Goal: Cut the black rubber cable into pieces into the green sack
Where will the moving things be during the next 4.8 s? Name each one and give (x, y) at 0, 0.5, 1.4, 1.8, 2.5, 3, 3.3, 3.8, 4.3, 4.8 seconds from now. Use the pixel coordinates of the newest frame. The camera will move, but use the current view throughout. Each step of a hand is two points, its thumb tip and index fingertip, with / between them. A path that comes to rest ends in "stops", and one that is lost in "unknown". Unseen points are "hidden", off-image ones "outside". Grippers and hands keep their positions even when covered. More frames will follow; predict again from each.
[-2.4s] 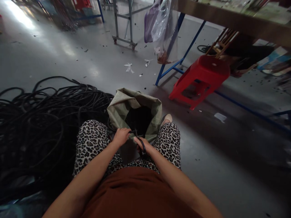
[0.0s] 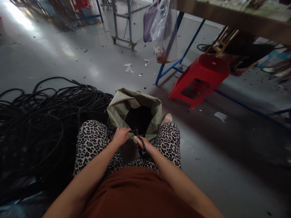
black rubber cable: (133, 131) (134, 132) (133, 131) (136, 135) (135, 138) (132, 133) (134, 130) (136, 129) (135, 131) (135, 132)
left hand: (129, 133)/(131, 131) (130, 134)/(132, 132) (129, 134)/(131, 131) (134, 138)/(136, 135) (132, 141)/(135, 138) (128, 136)/(131, 132) (130, 134)/(132, 130) (131, 132)/(134, 129) (130, 134)/(133, 131) (130, 134)/(133, 131)
right hand: (135, 137)/(134, 141) (135, 135)/(135, 141) (137, 136)/(138, 140) (138, 134)/(139, 136) (138, 135)/(139, 136) (138, 142)/(142, 141) (142, 136)/(142, 138) (139, 138)/(140, 140) (137, 138)/(138, 140) (137, 138)/(137, 140)

